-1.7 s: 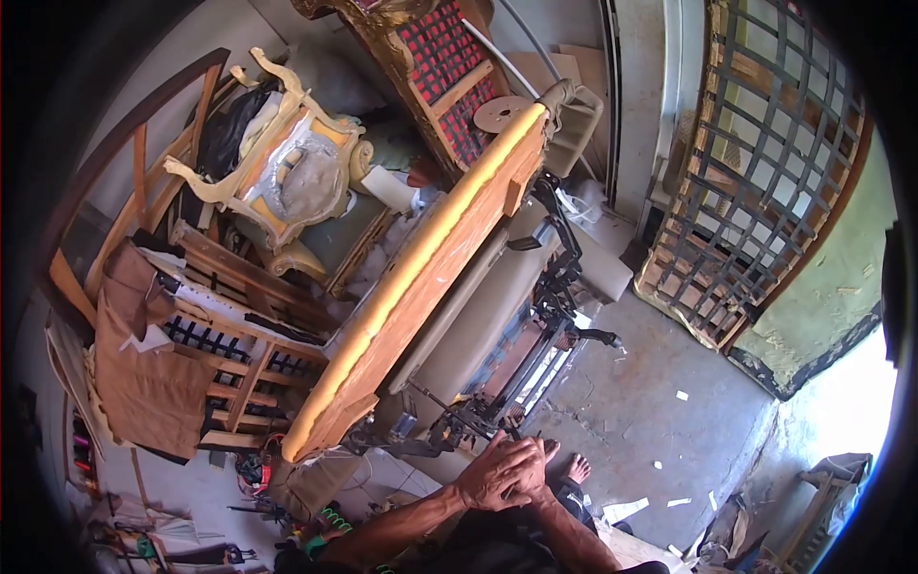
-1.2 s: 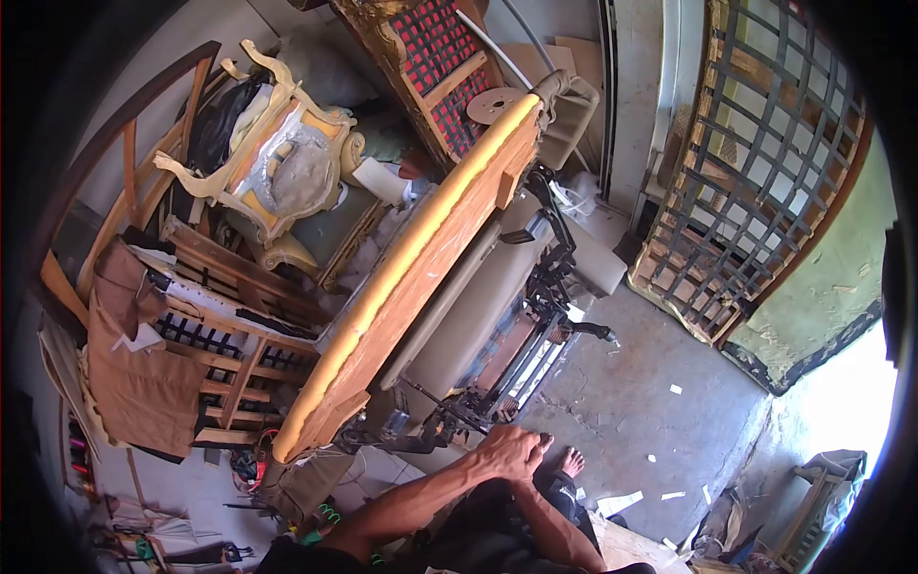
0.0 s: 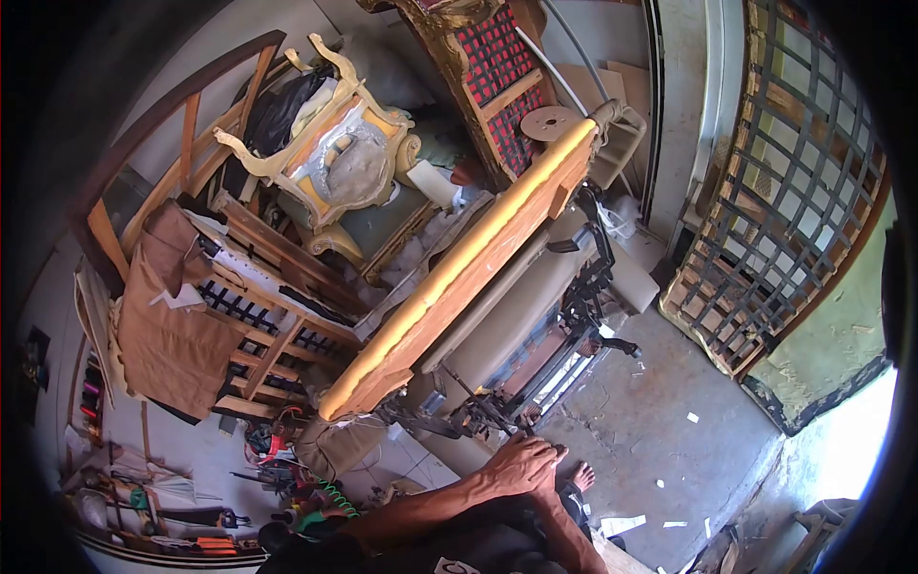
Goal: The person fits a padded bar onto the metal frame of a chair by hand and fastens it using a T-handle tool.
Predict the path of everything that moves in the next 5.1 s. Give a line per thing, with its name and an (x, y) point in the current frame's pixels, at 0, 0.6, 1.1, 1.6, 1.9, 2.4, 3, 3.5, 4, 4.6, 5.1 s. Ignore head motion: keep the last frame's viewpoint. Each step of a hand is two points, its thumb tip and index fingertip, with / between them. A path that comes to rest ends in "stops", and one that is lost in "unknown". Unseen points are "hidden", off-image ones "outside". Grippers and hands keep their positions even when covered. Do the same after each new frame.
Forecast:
black T-handle wrench: (532, 433) (534, 427) (536, 425) (523, 418) (529, 433) (531, 430) (524, 430) (524, 423) (534, 426) (537, 417) (538, 415)
left hand: (548, 466)/(552, 455) (549, 459)/(552, 442) (560, 441)/(555, 435) (562, 435)/(551, 436) (561, 455)/(553, 454) (549, 464)/(552, 450) (530, 473)/(537, 447) (533, 468)/(537, 439) (541, 461)/(539, 439) (554, 451)/(541, 440) (559, 445)/(544, 437)
right hand: (521, 454)/(523, 443) (515, 449)/(517, 435) (515, 446)/(517, 432) (524, 422)/(520, 418) (523, 444)/(524, 434) (523, 452)/(525, 440) (506, 460)/(509, 446) (513, 448)/(516, 434) (513, 449)/(518, 438) (518, 441)/(526, 433) (520, 440)/(526, 435)

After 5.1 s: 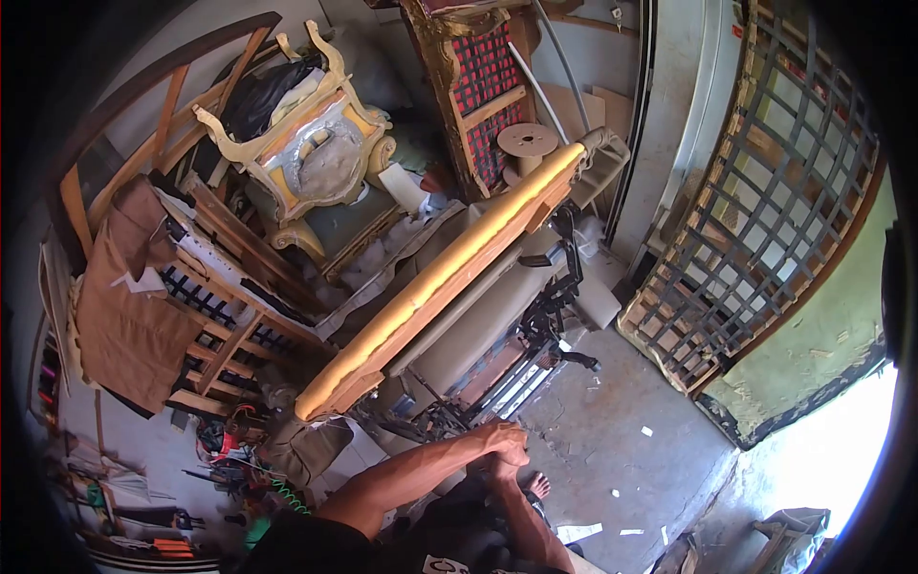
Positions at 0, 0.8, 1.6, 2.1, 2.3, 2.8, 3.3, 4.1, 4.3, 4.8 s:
black T-handle wrench: (502, 423) (588, 385) (589, 360) (597, 347) (594, 341) (595, 353) (597, 355) (659, 466) (656, 442) (652, 403)
left hand: (524, 453)/(509, 445) (360, 401)/(365, 393) (406, 370)/(396, 358) (405, 380)/(388, 369) (405, 380)/(393, 372) (415, 382)/(402, 366) (401, 375)/(396, 361) (463, 448)/(460, 452) (513, 459)/(509, 461) (520, 486)/(524, 486)
right hand: (483, 447)/(489, 442) (573, 371)/(568, 377) (577, 347)/(575, 351) (590, 333)/(586, 338) (595, 329)/(584, 340) (603, 334)/(586, 343) (606, 321)/(593, 331) (657, 462)/(654, 470) (655, 442)/(656, 448) (650, 408)/(650, 410)

